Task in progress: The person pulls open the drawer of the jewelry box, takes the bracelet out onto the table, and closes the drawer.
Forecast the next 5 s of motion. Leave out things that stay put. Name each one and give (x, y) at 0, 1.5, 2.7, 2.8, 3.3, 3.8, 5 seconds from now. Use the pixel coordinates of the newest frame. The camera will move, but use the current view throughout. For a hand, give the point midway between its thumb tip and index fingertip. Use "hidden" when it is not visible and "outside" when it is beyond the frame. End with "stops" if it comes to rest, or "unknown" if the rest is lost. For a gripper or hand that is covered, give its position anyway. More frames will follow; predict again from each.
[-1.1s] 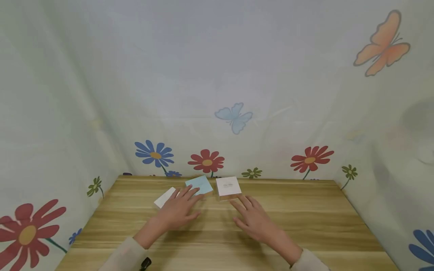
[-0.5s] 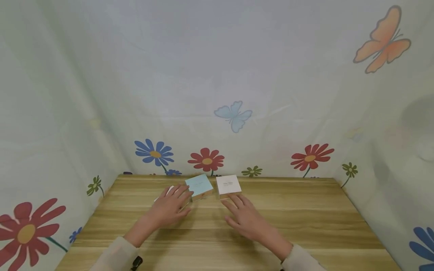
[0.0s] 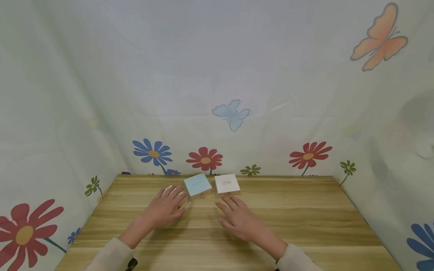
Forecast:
left hand: (184, 199) (178, 197) (177, 195) (177, 195) (175, 200) (176, 201) (176, 204)
right hand: (213, 208) (205, 209) (194, 209) (193, 208) (187, 209) (185, 210) (184, 210)

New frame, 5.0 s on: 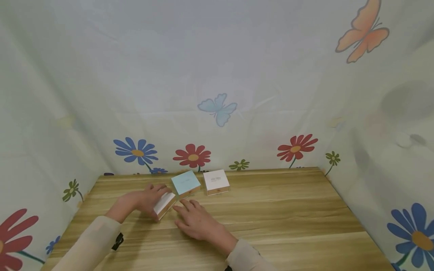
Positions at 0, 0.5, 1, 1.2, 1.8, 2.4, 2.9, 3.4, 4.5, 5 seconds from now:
white jewelry box with sliding drawer: (161, 204) (162, 203) (164, 203) (164, 203) (172, 204) (186, 211) (201, 213) (209, 212) stops
left hand: (164, 204) (166, 202) (168, 201) (168, 201) (174, 203) (189, 210) (203, 213) (211, 212) (216, 210) (212, 212)
right hand: (172, 211) (175, 211) (179, 209) (180, 208) (185, 210) (200, 211) (211, 210) (218, 208) (222, 209) (222, 209)

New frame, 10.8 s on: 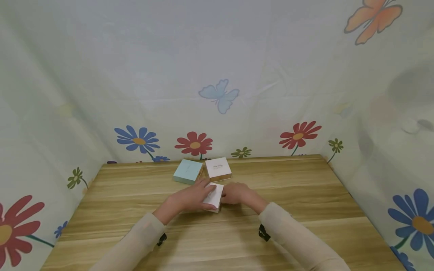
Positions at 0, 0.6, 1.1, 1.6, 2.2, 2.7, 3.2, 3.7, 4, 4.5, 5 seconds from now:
right hand: (220, 199) (226, 201) (229, 202) (233, 203) (234, 203) (236, 203) (238, 202) stops

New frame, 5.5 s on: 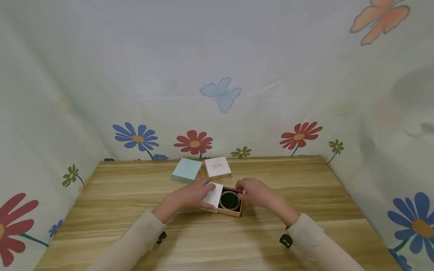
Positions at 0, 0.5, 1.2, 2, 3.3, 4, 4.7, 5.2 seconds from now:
silver bracelet: (229, 201) (229, 201) (229, 201) hidden (227, 202) (231, 202) (236, 195) (241, 191)
right hand: (233, 192) (226, 193) (219, 197) (218, 197) (219, 203) (224, 202) (229, 196) (235, 192)

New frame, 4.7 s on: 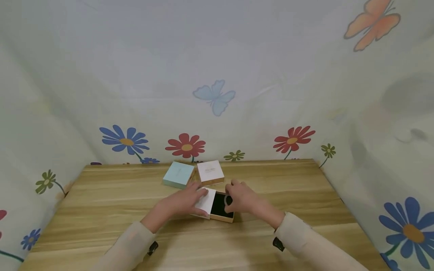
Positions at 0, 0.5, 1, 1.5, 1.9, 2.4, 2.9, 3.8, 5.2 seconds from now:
silver bracelet: (230, 201) (235, 196) (241, 193) (242, 192) (243, 189) (245, 187) (247, 186) (246, 186) (243, 192)
right hand: (222, 201) (228, 197) (233, 192) (234, 190) (236, 187) (240, 184) (241, 184) (239, 185) (235, 188)

